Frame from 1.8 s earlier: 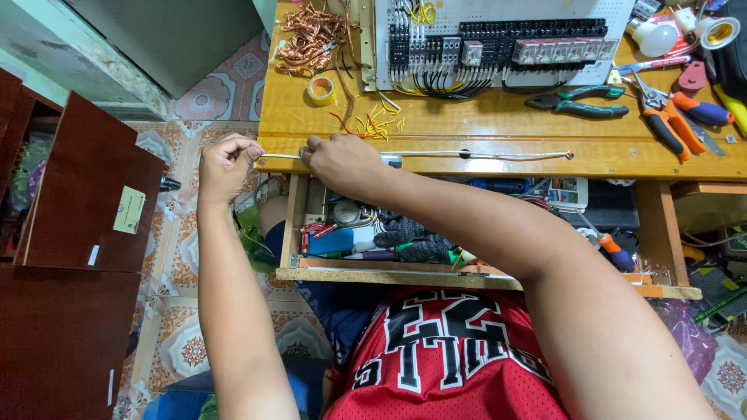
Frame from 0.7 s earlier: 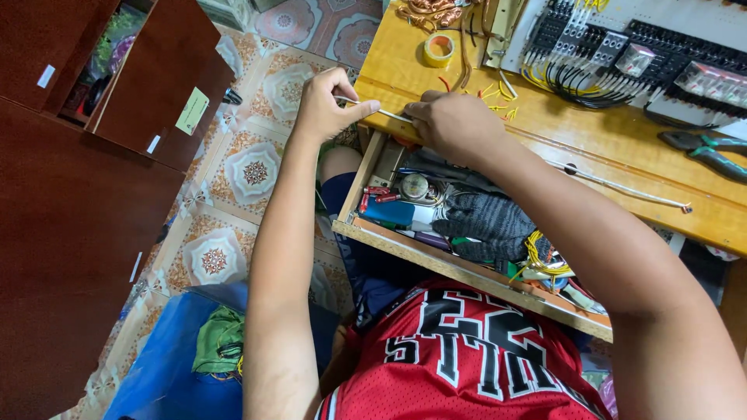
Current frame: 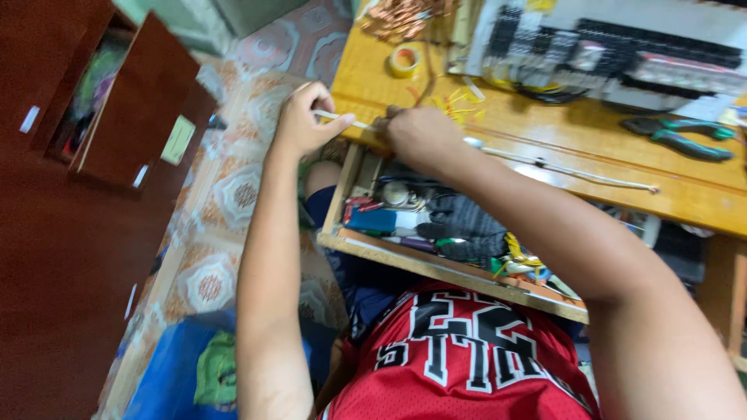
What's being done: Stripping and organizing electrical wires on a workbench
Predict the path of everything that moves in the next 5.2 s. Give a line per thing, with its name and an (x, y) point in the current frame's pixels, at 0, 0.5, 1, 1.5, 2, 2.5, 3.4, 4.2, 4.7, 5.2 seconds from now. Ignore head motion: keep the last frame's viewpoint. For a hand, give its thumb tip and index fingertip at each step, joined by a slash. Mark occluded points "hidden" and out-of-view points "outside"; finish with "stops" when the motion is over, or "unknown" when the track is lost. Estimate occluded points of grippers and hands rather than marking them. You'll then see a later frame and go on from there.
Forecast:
silver and blue utility knife: (472, 144) (469, 146) (474, 152) (481, 152) (494, 152) (494, 152) (482, 159) hidden hidden hidden
left hand: (352, 120)/(328, 111) (364, 118)/(319, 111) (352, 109)/(319, 116) (351, 110)/(318, 118) (350, 109)/(317, 120) (347, 111)/(315, 116) (373, 124)/(359, 124) (367, 123)/(350, 116) stops
right hand: (395, 134)/(395, 140) (397, 134)/(394, 139) (403, 139)/(395, 140) (409, 143)/(399, 140) (420, 143)/(410, 141) (419, 145)/(409, 142) (411, 141)/(395, 130) (403, 137)/(398, 129) (405, 123)/(389, 119) (390, 129)/(378, 124)

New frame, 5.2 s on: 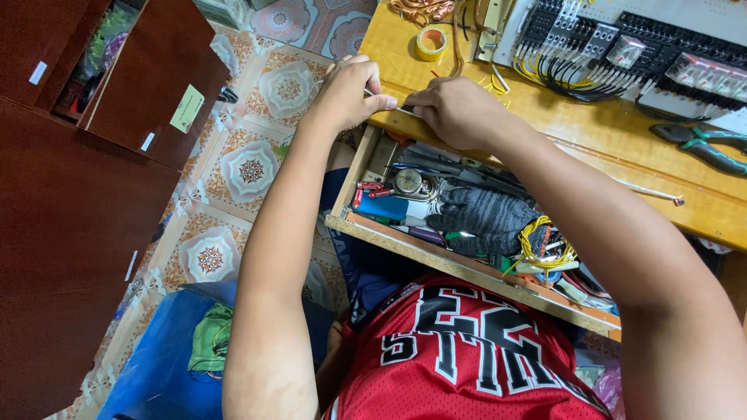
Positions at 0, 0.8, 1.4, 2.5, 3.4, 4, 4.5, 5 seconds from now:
silver and blue utility knife: hidden hidden hidden (521, 141) (529, 141) (534, 144) (540, 143) (542, 142)
left hand: (395, 104)/(373, 94) (397, 103)/(377, 93) (392, 104)/(374, 94) (395, 101)/(374, 94) (382, 78)/(364, 95) (387, 78)/(366, 92) (386, 78)/(366, 93) (379, 72)/(363, 89)
right hand: (417, 109)/(404, 104) (414, 112)/(413, 115) (423, 116)/(424, 120) (436, 119)/(423, 116) (432, 121)/(427, 112) (452, 125)/(437, 125) (460, 126)/(439, 119) (452, 123)/(443, 125)

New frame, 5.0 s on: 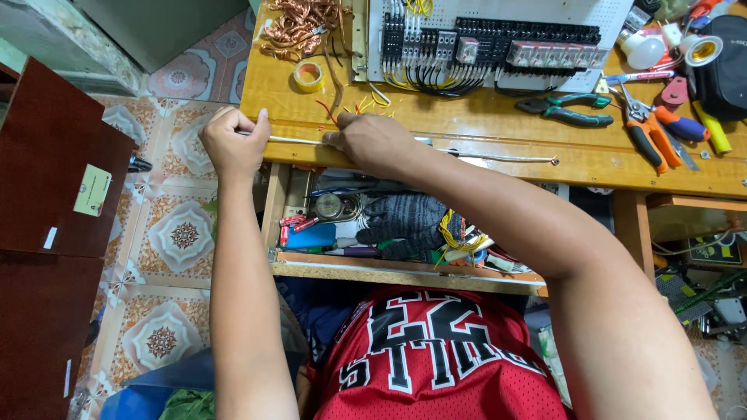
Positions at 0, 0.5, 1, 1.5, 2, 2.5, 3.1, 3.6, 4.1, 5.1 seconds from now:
silver and blue utility knife: (423, 142) (426, 141) (432, 140) (438, 140) (454, 138) hidden hidden hidden (441, 140) (443, 154)
right hand: (339, 145)/(334, 148) (342, 145)/(336, 146) (347, 143)/(341, 147) (353, 145)/(347, 149) (371, 147)/(367, 148) (370, 144)/(352, 135) (351, 148)/(338, 142) (353, 147)/(339, 141) (346, 147)/(343, 147) (374, 155)/(367, 159)

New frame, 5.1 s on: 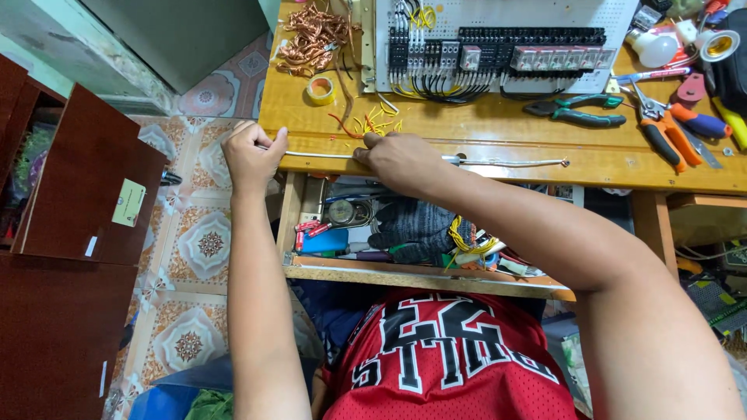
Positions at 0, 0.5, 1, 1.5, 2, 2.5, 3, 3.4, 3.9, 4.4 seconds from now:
silver and blue utility knife: (449, 160) (458, 155) (462, 157) (466, 156) (470, 147) (481, 153) (478, 157) hidden hidden hidden
left hand: (288, 129)/(267, 149) (287, 129)/(266, 149) (285, 128)/(265, 147) (286, 128)/(266, 149) (285, 127)/(266, 148) (284, 128)/(264, 148) (333, 145)/(316, 137) (360, 155)/(356, 155) stops
right hand: (382, 163)/(375, 167) (378, 164)/(374, 164) (381, 166)/(377, 163) (389, 160)/(377, 161) (389, 159)/(381, 159) (402, 165)/(390, 161) (410, 168)/(381, 150) (393, 157)/(383, 155) stops

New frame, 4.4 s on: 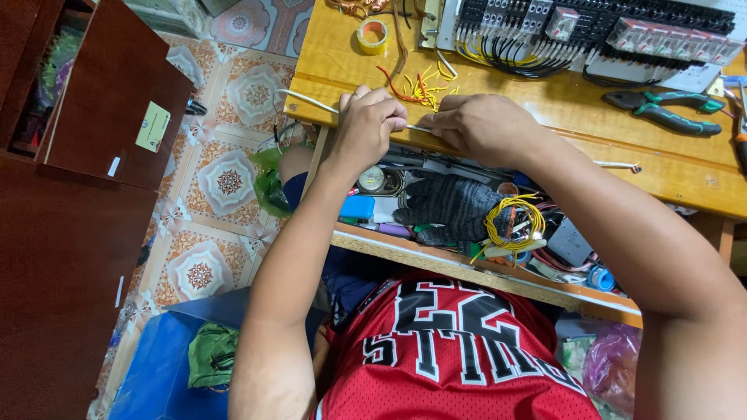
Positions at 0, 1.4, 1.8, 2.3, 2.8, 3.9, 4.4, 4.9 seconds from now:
silver and blue utility knife: hidden (544, 156) (553, 157) (565, 161) (564, 163) (553, 161) (553, 169) (563, 167)
left hand: (407, 119)/(403, 123) (407, 119)/(403, 122) (408, 119)/(405, 123) (410, 120)/(403, 120) (420, 126)/(411, 124) stops
right hand: (440, 134)/(437, 131) (452, 142)/(437, 137) (456, 144)/(442, 137) (470, 146)/(454, 135) (468, 146)/(450, 131) (449, 148)/(448, 144) (469, 149)/(454, 145) (474, 147)/(456, 137)

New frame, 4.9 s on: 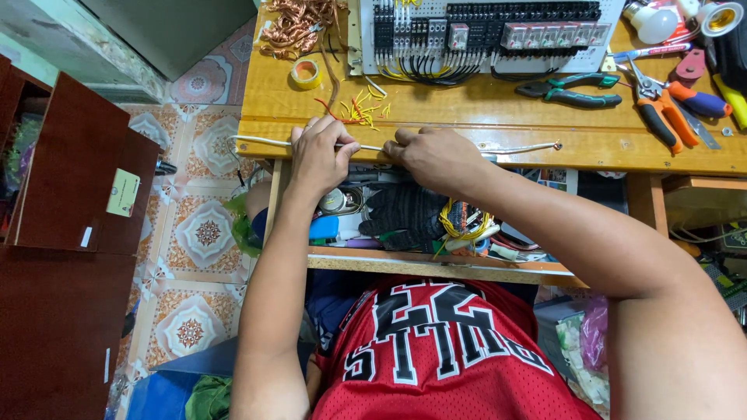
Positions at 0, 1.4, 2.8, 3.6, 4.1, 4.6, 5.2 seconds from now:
silver and blue utility knife: (489, 157) (505, 151) hidden hidden (520, 147) (518, 150) (526, 150)
left hand: (357, 147)/(349, 145) (358, 147)/(348, 146) (359, 147)/(346, 147) (387, 149)/(376, 147) (384, 147)/(376, 145) stops
right hand: (409, 154)/(393, 149) (422, 154)/(401, 147) (443, 148)/(432, 148) (432, 154)/(418, 145) (427, 151)/(419, 149) (429, 151)/(419, 147) (443, 148)/(421, 143)

